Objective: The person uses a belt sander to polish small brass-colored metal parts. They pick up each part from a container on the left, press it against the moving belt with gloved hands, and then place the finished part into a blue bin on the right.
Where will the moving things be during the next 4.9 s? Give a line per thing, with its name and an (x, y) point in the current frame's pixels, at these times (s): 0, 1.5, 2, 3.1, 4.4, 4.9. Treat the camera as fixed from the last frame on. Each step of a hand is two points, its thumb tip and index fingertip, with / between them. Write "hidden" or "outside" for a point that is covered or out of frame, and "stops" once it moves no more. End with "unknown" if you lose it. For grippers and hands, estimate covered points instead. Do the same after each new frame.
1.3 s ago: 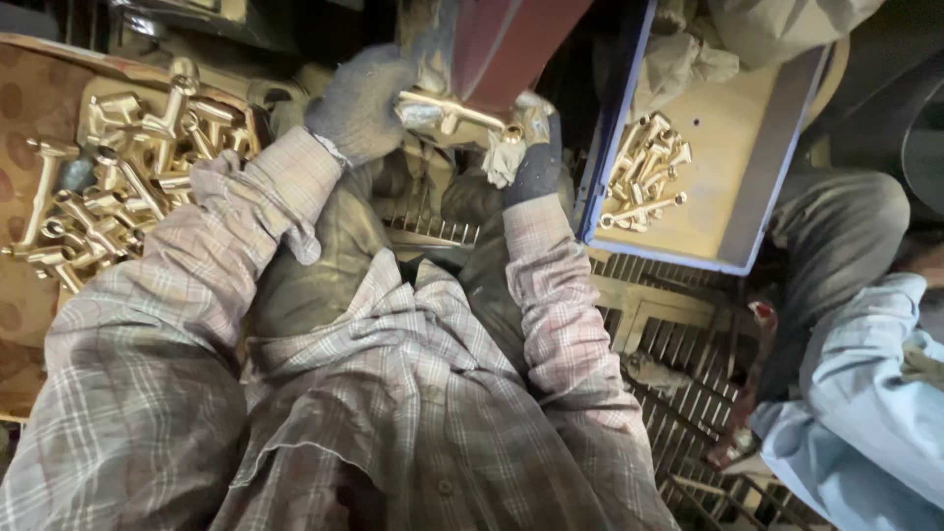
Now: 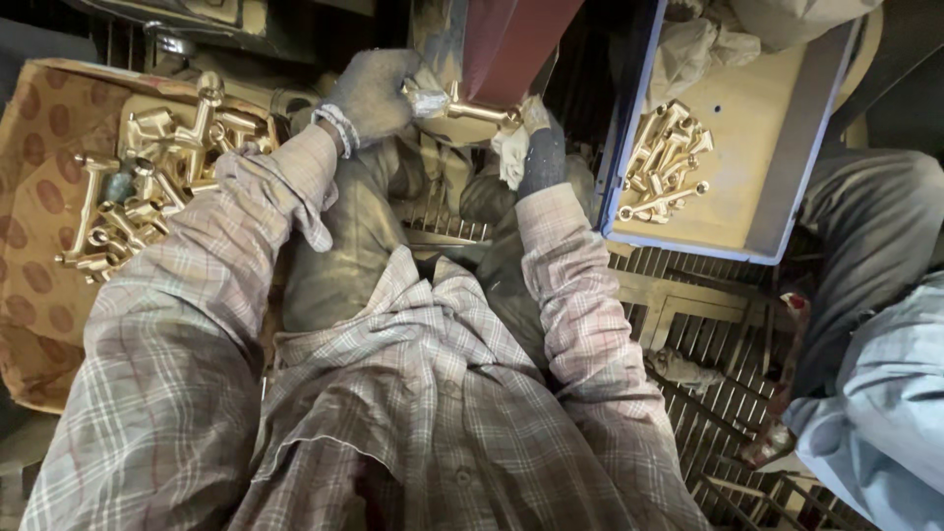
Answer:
brass faucet body: (472, 111) (528, 234) (489, 165) (466, 149) (459, 146) (457, 117)
left hand: (428, 103)/(426, 84) (474, 264)/(481, 243) (428, 181)/(448, 161) (430, 139)/(445, 145) (386, 156)/(420, 118) (431, 118)/(431, 97)
right hand: (534, 105)/(516, 109) (603, 243)/(605, 223) (566, 150)/(552, 134) (535, 143)/(533, 115) (521, 149)/(519, 124) (529, 115)/(523, 94)

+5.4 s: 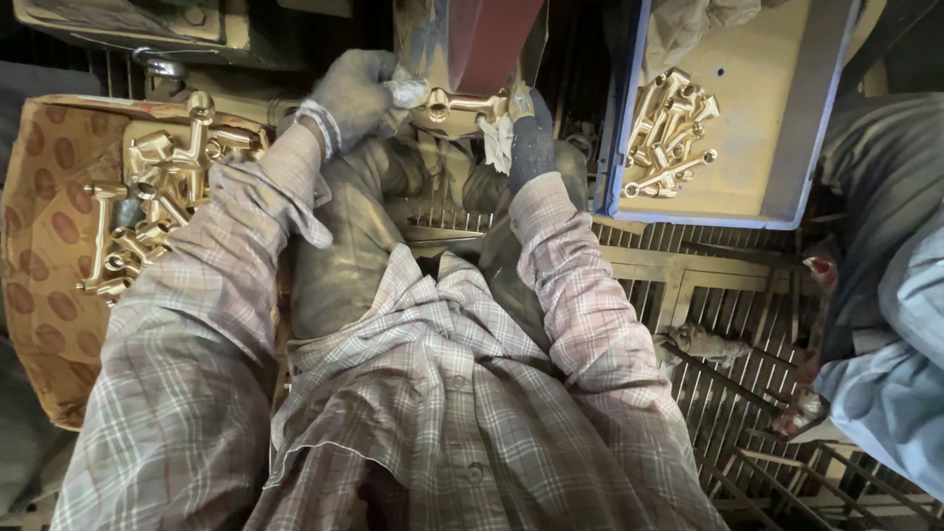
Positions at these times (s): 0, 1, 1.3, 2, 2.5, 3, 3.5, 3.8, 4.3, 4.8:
left hand: (418, 88)/(417, 91) (411, 98)/(414, 78) (399, 81)/(407, 86) (419, 126)/(400, 110) (418, 98)/(411, 78) (415, 89)/(414, 91) (421, 103)/(427, 67) (423, 109)/(421, 84) (399, 96)/(413, 105) (414, 96)/(419, 75)
right hand: (518, 103)/(517, 85) (513, 102)/(505, 88) (507, 112)/(493, 102) (532, 96)/(528, 71) (520, 97)/(513, 84) (517, 102)/(502, 102) (523, 108)/(523, 86) (519, 96)/(512, 80) (520, 119)/(508, 107) (536, 94)/(534, 71)

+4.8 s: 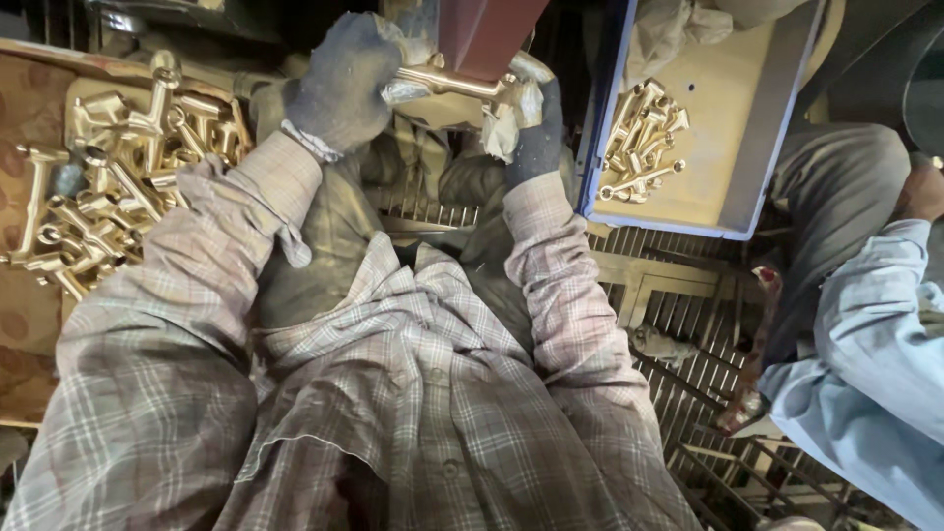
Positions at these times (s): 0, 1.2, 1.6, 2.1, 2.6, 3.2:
brass faucet body: (450, 83) (450, 96) (442, 101) (460, 81) (445, 88) (476, 170)
left hand: (409, 87)/(415, 65) (410, 101)/(422, 74) (388, 92)/(397, 87) (410, 89)/(420, 64) (409, 84)/(414, 74) (430, 182)/(464, 200)
right hand: (529, 95)/(528, 71) (525, 84)/(509, 78) (515, 94)/(493, 103) (530, 94)/(523, 63) (507, 91)/(492, 88) (558, 186)/(588, 153)

